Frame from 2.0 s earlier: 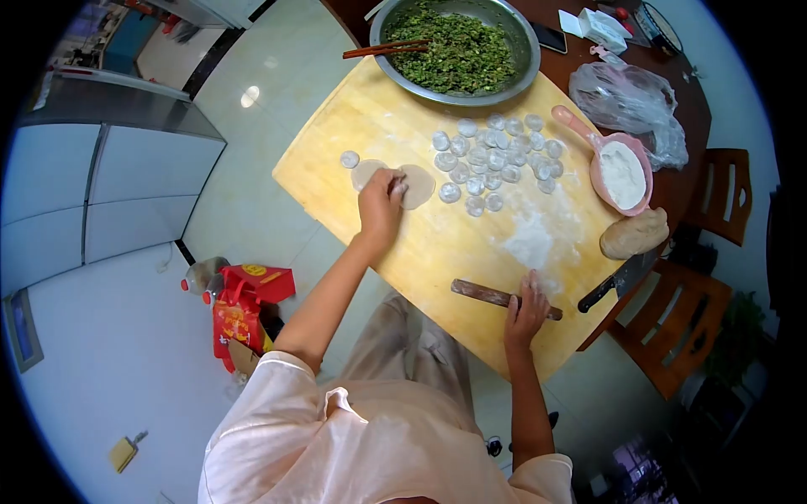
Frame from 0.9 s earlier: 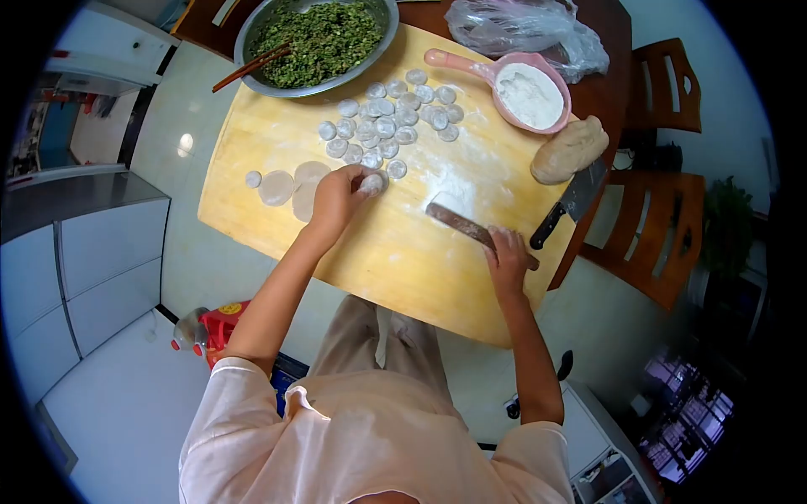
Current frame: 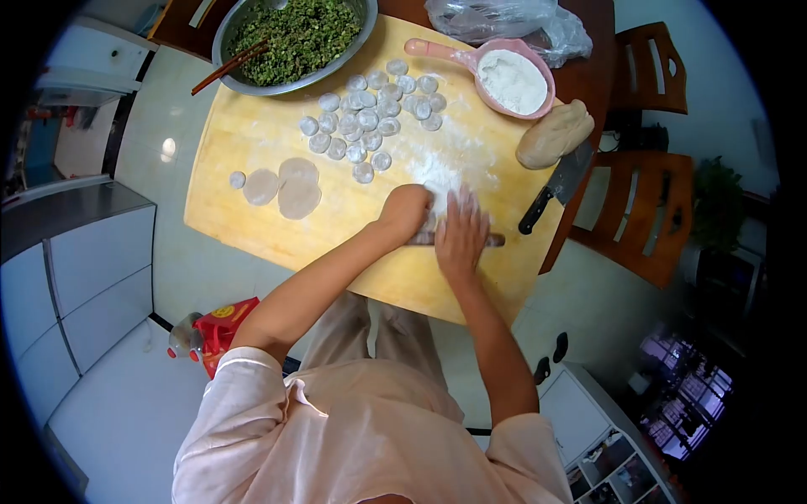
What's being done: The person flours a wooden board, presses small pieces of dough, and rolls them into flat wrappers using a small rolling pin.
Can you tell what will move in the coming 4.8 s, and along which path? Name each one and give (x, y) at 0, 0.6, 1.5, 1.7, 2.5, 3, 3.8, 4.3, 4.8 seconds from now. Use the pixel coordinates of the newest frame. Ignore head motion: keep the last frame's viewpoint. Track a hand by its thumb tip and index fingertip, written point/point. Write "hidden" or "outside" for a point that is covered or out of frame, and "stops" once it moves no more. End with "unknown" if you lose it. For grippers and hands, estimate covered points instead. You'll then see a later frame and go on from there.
small wooden rolling pin: (448, 238) (444, 244) (441, 247) (435, 221) (433, 228) (433, 223) (434, 250) (436, 246) (435, 242)
round dough piece: (399, 200) (426, 215) (423, 223) hidden hidden hidden (417, 225) stops
left hand: (423, 213)/(421, 209) (417, 207)/(416, 208) (416, 218)/(417, 213) (422, 211)/(421, 206) (418, 216)/(416, 212) (416, 214)/(414, 212) (403, 219)/(405, 214) stops
right hand: (443, 223)/(453, 193) (442, 231)/(453, 202) (439, 234)/(451, 204) (438, 182)/(454, 154) (433, 192)/(447, 163) (433, 183)/(448, 154) (436, 233)/(446, 205) (435, 225)/(446, 196) (432, 218)/(444, 188)

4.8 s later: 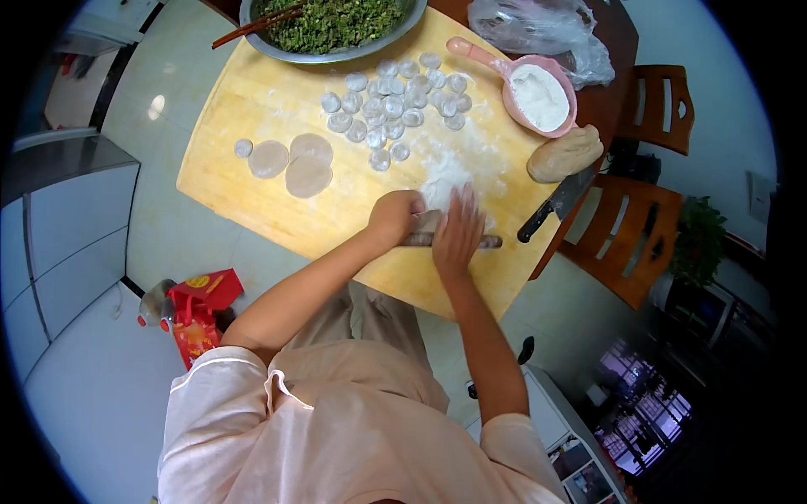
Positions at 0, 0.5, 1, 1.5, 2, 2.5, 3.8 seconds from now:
round dough piece: (427, 222) (425, 218) (424, 222) (424, 219) (424, 219) (425, 215) (405, 223)
left hand: (416, 217)/(417, 212) (411, 215)/(412, 210) (411, 218)/(411, 212) (413, 217)/(413, 212) (413, 216)/(411, 214) (414, 218)/(413, 212) (395, 215)/(394, 210)
right hand: (441, 215)/(458, 189) (443, 210)/(460, 184) (441, 206)/(458, 179) (441, 201)/(459, 176) (442, 191)/(462, 165) (442, 187)/(461, 162) (440, 238)/(451, 212)

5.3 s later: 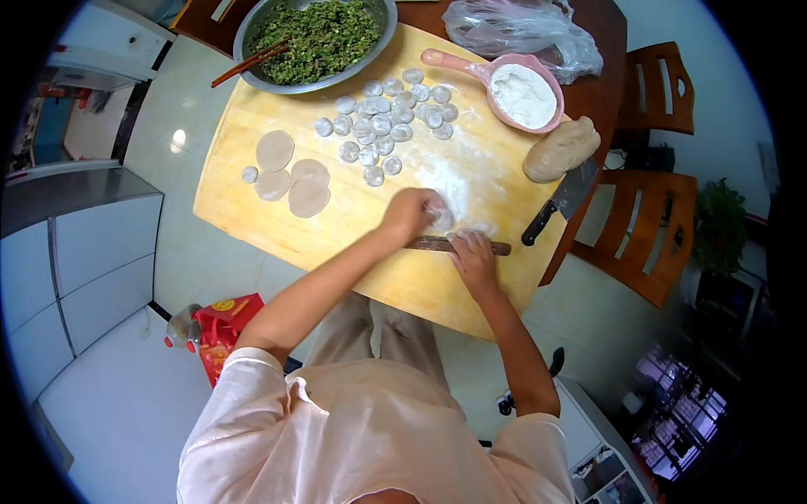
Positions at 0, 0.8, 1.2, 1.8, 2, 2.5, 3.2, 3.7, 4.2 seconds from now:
small wooden rolling pin: (455, 246) (445, 228) (445, 235) (443, 233) (444, 251) (442, 245) (438, 239) (439, 244) (436, 250)
round dough piece: (440, 218) (436, 221) (434, 222) (429, 230) (427, 233) (426, 231) (425, 226) (423, 229) (421, 231)
left hand: (433, 220)/(437, 209) (425, 217)/(424, 214) (424, 218)/(423, 218) (423, 218)/(422, 214) (419, 224)/(416, 221) (416, 224)/(415, 222) (414, 216)/(413, 215) stops
right hand: (453, 254)/(452, 237) (451, 199)/(460, 171) (449, 209)/(459, 180) (444, 206)/(454, 177) (443, 240)/(453, 211) (438, 221)/(451, 191) (435, 210)/(448, 181) (433, 217)/(448, 189) (434, 228)/(448, 201)

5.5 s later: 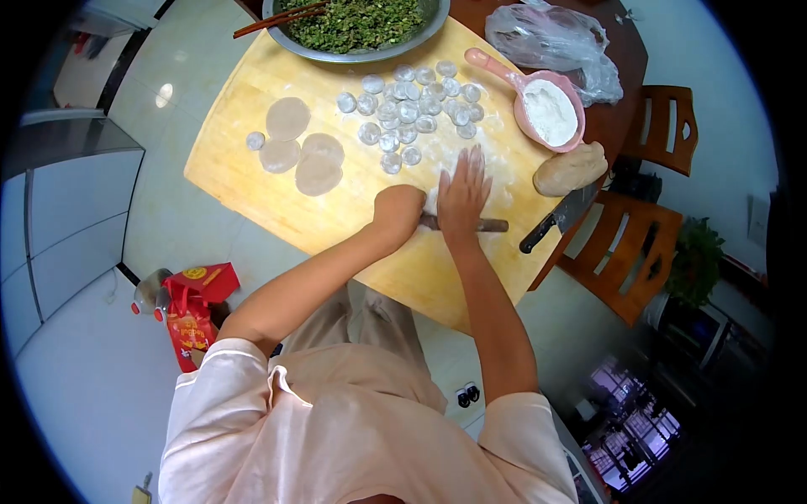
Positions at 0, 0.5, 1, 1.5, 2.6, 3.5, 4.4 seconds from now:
small wooden rolling pin: (445, 223) (444, 223) (444, 223) (443, 228) (444, 234) (458, 245) (463, 236)
round dough piece: (426, 218) (428, 217) (429, 219) (426, 224) (424, 223) (329, 194) (329, 194)
round dough piece: (411, 156) (411, 156) (411, 156) (411, 156) (411, 156) hidden (446, 218)
left hand: (418, 212)/(413, 207) (415, 212)/(413, 211) (418, 212)/(416, 211) (420, 214)/(418, 210) (417, 219)/(417, 213) (387, 176)/(389, 173) (439, 214)/(438, 212)
right hand: (445, 183)/(464, 159) (447, 177)/(464, 152) (446, 178)/(463, 155) (443, 194)/(462, 169) (442, 203)/(457, 179) (461, 255)/(465, 238) (465, 213)/(482, 190)

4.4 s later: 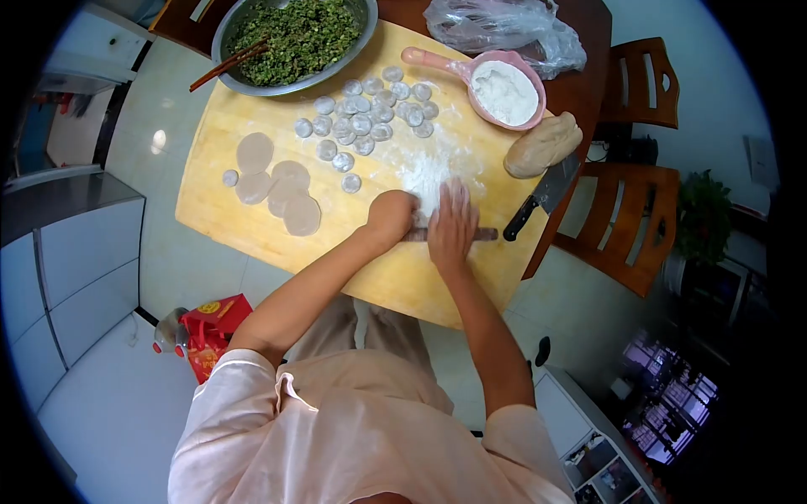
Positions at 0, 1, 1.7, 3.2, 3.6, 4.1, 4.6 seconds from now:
small wooden rolling pin: (438, 234) (431, 224) (432, 247) (430, 251) (429, 235) (427, 236) (426, 228)
round dough piece: (420, 219) hidden (414, 223) (403, 220) stops
left hand: (409, 216)/(408, 215) (412, 211)/(409, 209) (405, 210)/(403, 208) (395, 210)/(395, 207) (400, 208)/(397, 205) (398, 208)/(396, 204) (393, 205)/(392, 206)
right hand: (436, 211)/(448, 185) (431, 190)/(443, 162) (428, 229)/(439, 202) (425, 234)/(436, 206) (421, 206)/(438, 180) (422, 208)/(435, 181) (423, 193)/(436, 166)

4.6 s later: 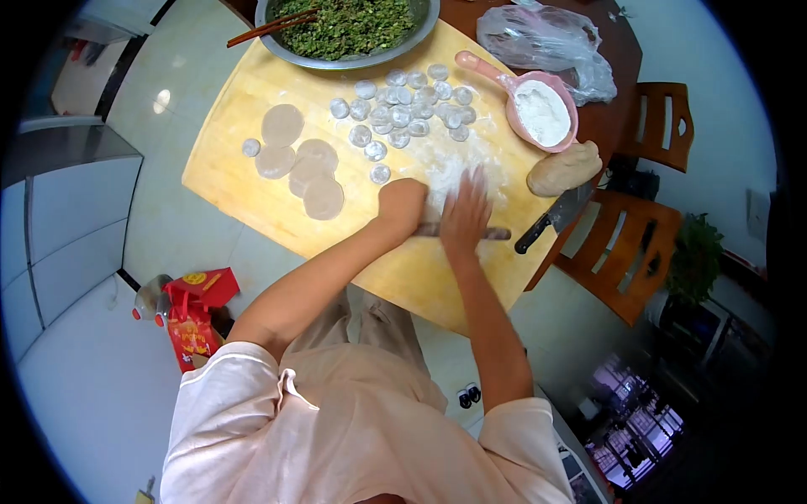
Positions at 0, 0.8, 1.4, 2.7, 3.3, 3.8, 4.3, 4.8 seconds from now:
small wooden rolling pin: (448, 231) (447, 259) (445, 261) (464, 244) (463, 240) (461, 238) (455, 228) (455, 222)
round dough piece: (429, 217) (411, 217) (401, 225) (315, 212) stops
round dough piece: (380, 174) (380, 174) (380, 174) (452, 226) (447, 221) (449, 221) hidden hidden
left hand: (418, 203)/(417, 203) (404, 211)/(402, 206) (395, 214)/(395, 211) (451, 217)/(447, 215) (442, 215)/(441, 213) (447, 213)/(444, 213) (445, 213)/(442, 213) (442, 207)/(439, 208)
right hand: (449, 195)/(467, 172) (442, 256)/(455, 233) (440, 264)/(451, 243) (463, 229)/(475, 205) (465, 219)/(477, 195) (461, 216)/(474, 191) (463, 199)/(478, 175) (462, 183)/(477, 158)

